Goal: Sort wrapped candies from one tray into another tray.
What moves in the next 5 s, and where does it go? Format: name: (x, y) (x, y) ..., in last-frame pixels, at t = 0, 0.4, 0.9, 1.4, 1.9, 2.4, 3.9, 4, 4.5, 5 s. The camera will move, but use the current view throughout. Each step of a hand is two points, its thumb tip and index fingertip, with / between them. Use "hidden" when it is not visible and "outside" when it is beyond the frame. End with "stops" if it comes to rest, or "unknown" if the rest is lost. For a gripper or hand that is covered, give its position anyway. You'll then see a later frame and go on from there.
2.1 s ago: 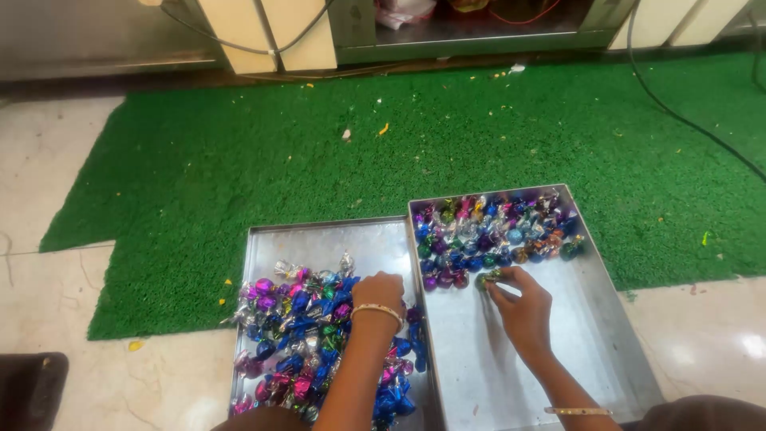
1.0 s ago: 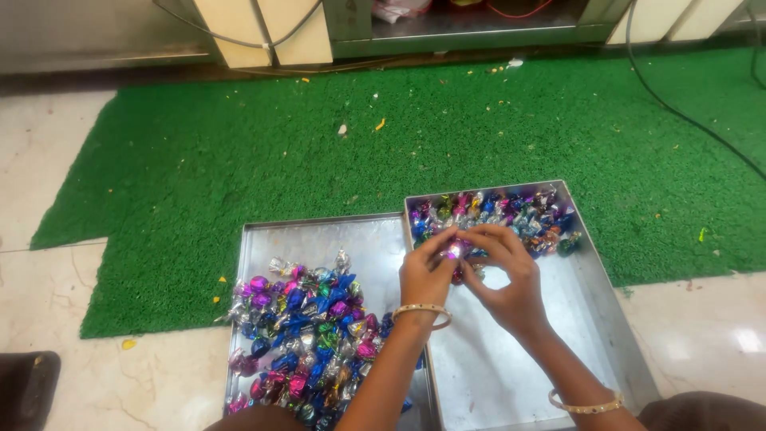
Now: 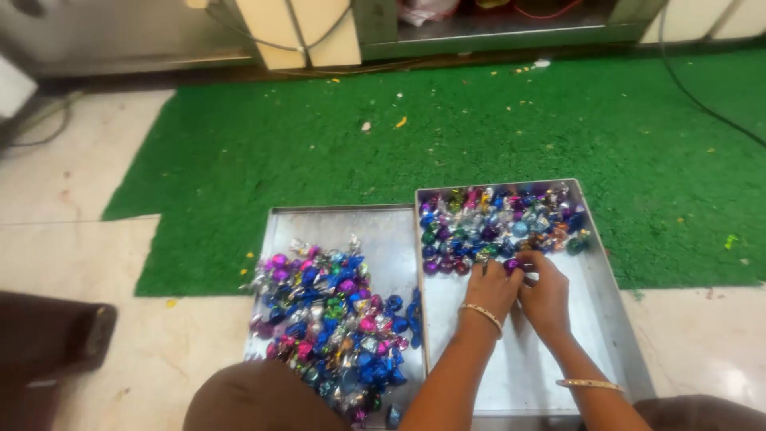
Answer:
blue foil candy: hidden hidden hidden hidden hidden (408, 297) (507, 283) (513, 284) (508, 279) (516, 271)
blue foil candy: hidden hidden hidden hidden hidden (419, 291) (536, 279) (534, 277) (540, 271) (541, 273)
left hand: (506, 286)/(510, 273) (488, 296)/(492, 267) (499, 311)/(476, 277) (485, 315)/(472, 280) (397, 321)/(390, 303) (413, 315)/(405, 304) (527, 290)/(528, 281) (530, 289)/(530, 278) (537, 283)/(533, 277) (531, 278)/(538, 260)
right hand: (515, 277)/(519, 256) (509, 292)/(516, 263) (515, 308)/(514, 266) (504, 319)/(510, 280) (418, 315)/(417, 300) (419, 323)/(412, 296) (543, 285)/(547, 276) (540, 284)/(544, 273) (548, 273)/(556, 264) (550, 275)/(556, 266)

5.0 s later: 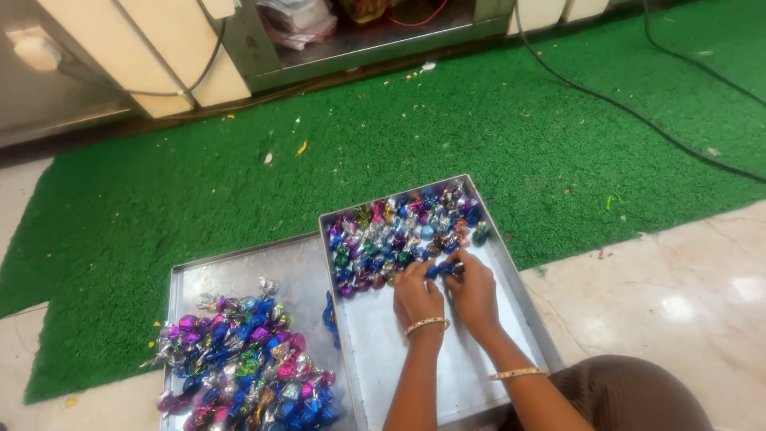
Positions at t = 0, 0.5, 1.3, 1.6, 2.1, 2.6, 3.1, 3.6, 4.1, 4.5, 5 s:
silver foil candy: hidden hidden hidden hidden hidden hidden (296, 321) (303, 323) (384, 277) (461, 269) (471, 265)
long blue twist-wrapped candy: hidden hidden hidden hidden hidden hidden hidden (236, 306) (290, 310) (370, 288) (243, 300)
left hand: (431, 281)/(433, 263) (435, 294)/(430, 268) (301, 321)/(312, 321) (237, 344)/(245, 332) (256, 352)/(236, 319) (261, 328)/(249, 305) (250, 322)/(209, 312) (237, 309)/(249, 301) (298, 326)/(286, 304) (384, 298)/(372, 284) (232, 318)/(214, 290)
right hand: (446, 274)/(449, 264) (443, 272)/(446, 260) (375, 307)/(373, 301) (281, 347)/(278, 337) (257, 363)/(242, 322) (255, 359)/(241, 315) (281, 334)/(272, 329) (283, 348)/(283, 325) (364, 295)/(370, 282) (446, 283)/(453, 263) (458, 279)/(463, 266)

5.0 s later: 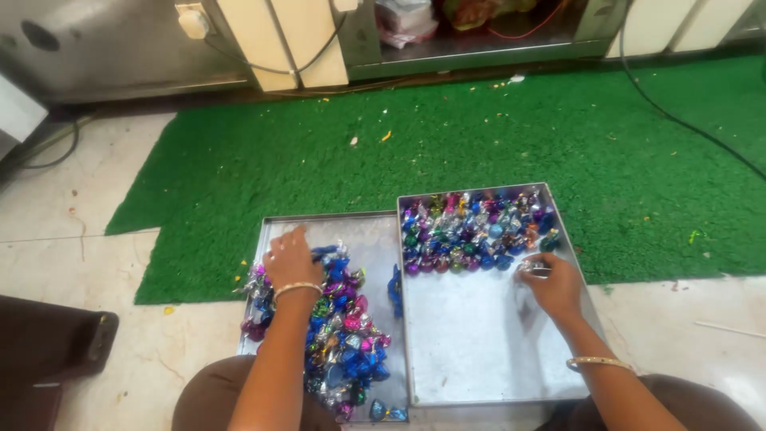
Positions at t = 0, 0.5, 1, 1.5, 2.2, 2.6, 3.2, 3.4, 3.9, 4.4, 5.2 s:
long blue twist-wrapped candy: (323, 251) (345, 257) stops
gold-green foil candy: hidden hidden (413, 221) (538, 239) (541, 255) (539, 251) (547, 251) stops
dark pink foil candy: hidden hidden hidden hidden hidden hidden hidden hidden (378, 296) (374, 291) (438, 287)
left hand: (316, 262)/(306, 235) (355, 280)/(359, 279) (429, 216)/(426, 207) (557, 238)/(558, 223) (525, 253)/(532, 245) (533, 253)/(534, 250) (373, 256)/(381, 254) (339, 293)/(346, 288) (336, 302)/(344, 287) (351, 292)/(354, 277) (416, 300)/(413, 285)
right hand: (519, 275)/(525, 264) (521, 268)/(530, 256) (523, 263)/(534, 250) (552, 245)/(559, 221) (552, 255)/(554, 235) (547, 255)/(553, 227) (464, 245)/(452, 223) (401, 274)/(392, 264) (367, 305)/(359, 292) (358, 310)/(358, 285) (421, 297)/(424, 281)

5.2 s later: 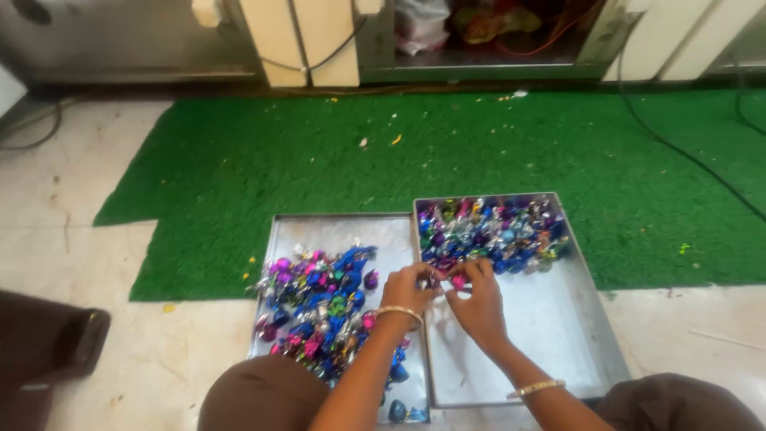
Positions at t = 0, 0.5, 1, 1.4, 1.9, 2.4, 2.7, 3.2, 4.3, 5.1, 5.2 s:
dark pink foil candy: (457, 281) (471, 299) (451, 284) (453, 283) (451, 284) (449, 278) stops
purple foil candy: (371, 280) (371, 280) (371, 280) (371, 280) (371, 280) (371, 280) (371, 280) (371, 280) (390, 268) (389, 256) (388, 258)
left hand: (441, 293)/(438, 278) (441, 285)/(445, 282) (439, 286)/(431, 274) (435, 281)/(433, 280) (430, 284)/(427, 285) (441, 298)/(429, 275) (389, 287)/(383, 273) (345, 261)/(351, 252) (365, 259)/(365, 240) (368, 254)/(373, 253) (361, 256)/(364, 256)
right hand: (449, 289)/(452, 273) (470, 305)/(475, 294) (451, 291)/(459, 274) (453, 287)/(460, 276) (457, 293)/(463, 282) (462, 302)/(468, 277) (452, 287)/(456, 271) (380, 278)/(378, 263) (370, 270)/(374, 254) (381, 258)/(381, 245) (381, 262)/(375, 245)

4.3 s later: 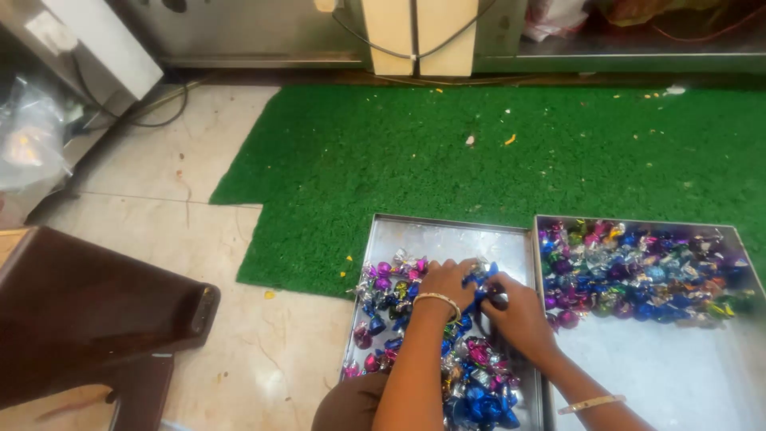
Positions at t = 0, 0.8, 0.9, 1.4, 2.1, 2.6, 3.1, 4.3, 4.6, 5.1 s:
purple foil candy: (497, 296) (495, 281) (493, 284) (493, 292) (517, 263) (647, 300) (646, 354) (627, 342) (636, 340) (635, 335)
silver foil candy: hidden hidden hidden hidden (498, 277) (578, 305) (602, 344) (585, 324) stops
left hand: (474, 286)/(474, 262) (473, 276)/(478, 276) (465, 277)/(468, 277) (456, 262)/(459, 255) (501, 290)/(504, 265) (617, 327)/(605, 310) (631, 358)/(620, 351) (572, 320)/(578, 307) (567, 322)/(575, 306) (569, 319)/(576, 298)
right hand: (483, 302)/(488, 284) (494, 288)/(496, 273) (495, 293)/(490, 273) (497, 304)/(488, 280) (510, 274)/(527, 241) (643, 313)/(660, 295) (648, 366)/(656, 352) (628, 349)/(649, 339) (638, 346)/(646, 332) (634, 343)/(645, 327)

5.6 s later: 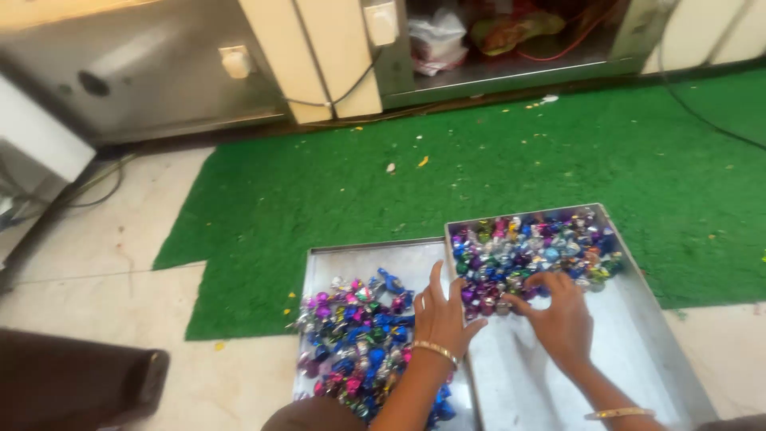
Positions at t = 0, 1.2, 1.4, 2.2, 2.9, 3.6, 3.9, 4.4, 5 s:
blue foil candy: hidden hidden hidden (446, 298) (555, 302) (554, 308) (558, 303) hidden hidden
purple foil candy: hidden (389, 297) (393, 293) (468, 305) (591, 298) (577, 308) (576, 306) (578, 302) hidden
left hand: (485, 325)/(458, 281) (366, 283)/(371, 264) (374, 288)/(368, 271) (446, 298)/(446, 289) (557, 307)/(556, 299) (545, 305)/(548, 299) (551, 304)/(546, 287) (548, 296)/(545, 286) (449, 263)/(440, 266)
right hand: (506, 299)/(533, 288) (394, 304)/(388, 295) (393, 299)/(388, 291) (465, 305)/(462, 291) (584, 300)/(588, 289) (571, 314)/(573, 301) (572, 314)/(575, 296) (571, 310)/(574, 295) (551, 292)/(544, 267)

